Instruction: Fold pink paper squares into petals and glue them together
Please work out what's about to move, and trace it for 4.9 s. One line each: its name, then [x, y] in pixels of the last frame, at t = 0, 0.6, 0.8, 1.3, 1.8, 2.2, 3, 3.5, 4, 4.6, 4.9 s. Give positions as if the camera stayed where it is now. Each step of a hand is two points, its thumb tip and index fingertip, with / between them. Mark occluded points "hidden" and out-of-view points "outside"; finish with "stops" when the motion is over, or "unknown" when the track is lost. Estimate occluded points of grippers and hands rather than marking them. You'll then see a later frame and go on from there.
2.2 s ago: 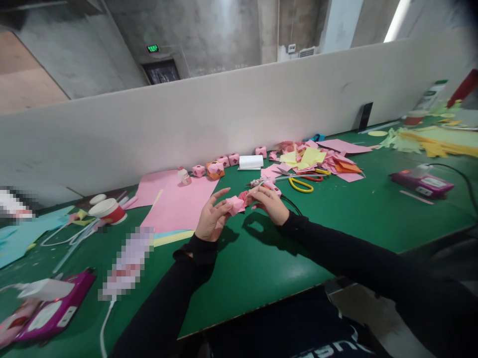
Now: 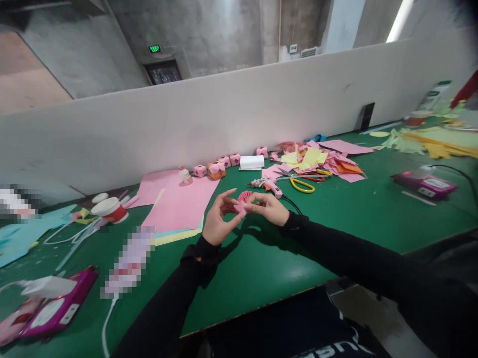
left hand: [245, 214]/[236, 192] [239, 207]/[230, 190] [242, 209]/[231, 191] [243, 211]/[233, 192] [243, 213]/[234, 192] [245, 215]/[234, 190] [242, 209]/[236, 197] [239, 209]/[236, 200] [232, 202]/[228, 193] [234, 203]/[232, 195] [240, 207]/[235, 197]
right hand: [244, 206]/[247, 210] [242, 211]/[244, 209] [244, 206]/[244, 196] [244, 206]/[240, 198] [243, 208]/[240, 203] [242, 208]/[243, 208] [243, 208]/[246, 213] [243, 207]/[246, 213] [243, 203]/[240, 208] [243, 203]/[243, 207] [244, 202]/[245, 205]

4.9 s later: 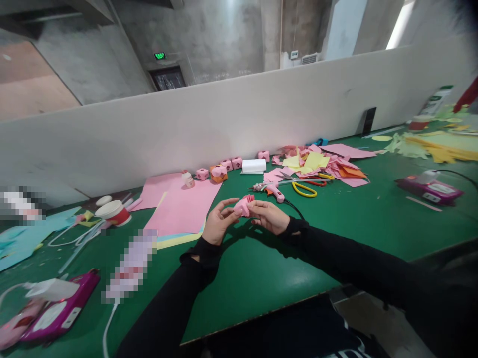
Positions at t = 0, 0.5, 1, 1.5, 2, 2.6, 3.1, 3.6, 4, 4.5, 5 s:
folded pink paper petal: hidden hidden [225, 212] [225, 212] [229, 209] [228, 211] [227, 200] stops
left hand: [243, 211]/[238, 200] [245, 214]/[240, 202] [231, 211]/[221, 200] [227, 209]/[220, 203] [229, 205]/[233, 209] [234, 209]/[233, 211] [222, 202]/[223, 208] stops
right hand: [247, 206]/[248, 209] [244, 211]/[248, 218] [248, 209]/[246, 210] [244, 213]/[253, 215] [248, 209]/[250, 216] [244, 211]/[250, 219] [248, 209]/[248, 204] [248, 206]/[247, 209] stops

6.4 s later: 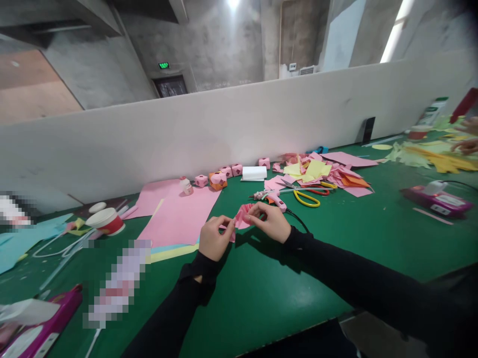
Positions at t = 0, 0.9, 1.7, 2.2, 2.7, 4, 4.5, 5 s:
folded pink paper petal: [229, 227] [237, 221] [241, 218] [239, 227] [234, 216] [239, 221] stops
left hand: [234, 221]/[234, 229] [240, 221]/[236, 213] [241, 225]/[235, 205] [237, 220]/[241, 211] [232, 216]/[230, 207] [240, 222]/[238, 212] stops
right hand: [246, 216]/[250, 217] [243, 217]/[247, 222] [250, 218]/[246, 218] [247, 224]/[242, 224] [246, 213]/[243, 222] [245, 214]/[247, 218] [246, 215]/[248, 222] [247, 212]/[248, 216]

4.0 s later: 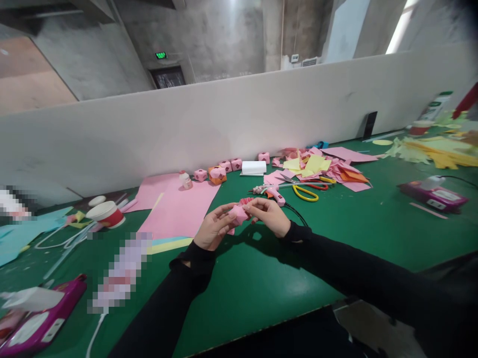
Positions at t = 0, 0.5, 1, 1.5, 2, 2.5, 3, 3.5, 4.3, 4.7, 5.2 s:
left hand: [238, 214]/[236, 206] [237, 214]/[235, 205] [240, 218]/[238, 207] [241, 219]/[239, 208] [240, 219]/[238, 209] [241, 218]/[238, 208] stops

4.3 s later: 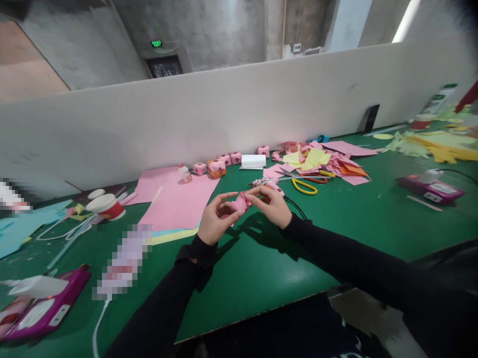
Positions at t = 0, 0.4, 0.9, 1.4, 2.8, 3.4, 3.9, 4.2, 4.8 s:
left hand: [244, 213]/[238, 195] [243, 210]/[234, 191] [242, 211]/[235, 192] [243, 213]/[236, 193] [248, 219]/[241, 196] [243, 211]/[234, 190] [242, 209]/[235, 191] [238, 207]/[228, 188] [239, 208]/[230, 190]
right hand: [247, 198]/[245, 199] [246, 205]/[239, 199] [242, 208]/[237, 200] [240, 207]/[239, 205] [243, 211]/[247, 214] [244, 205]/[247, 210] [243, 202]/[246, 207] [240, 208]/[241, 212] [248, 201]/[242, 193]

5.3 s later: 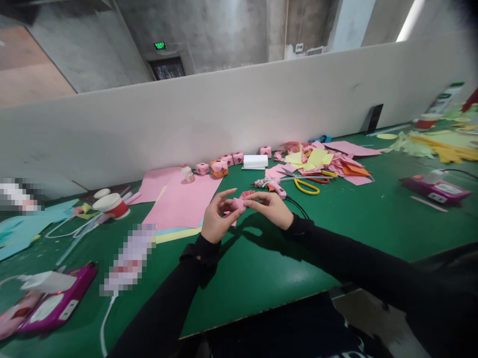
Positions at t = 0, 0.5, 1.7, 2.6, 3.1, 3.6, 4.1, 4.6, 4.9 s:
folded pink paper petal: [238, 204] [240, 207] [240, 205] [239, 204] [239, 207] [241, 210] stops
right hand: [245, 203]/[243, 203] [244, 206]/[248, 210] [243, 216]/[248, 214] [250, 206]/[243, 198] [246, 209]/[243, 205] [243, 215]/[247, 216] [245, 206]/[249, 212] [246, 205]/[251, 214] [246, 202]/[247, 212]

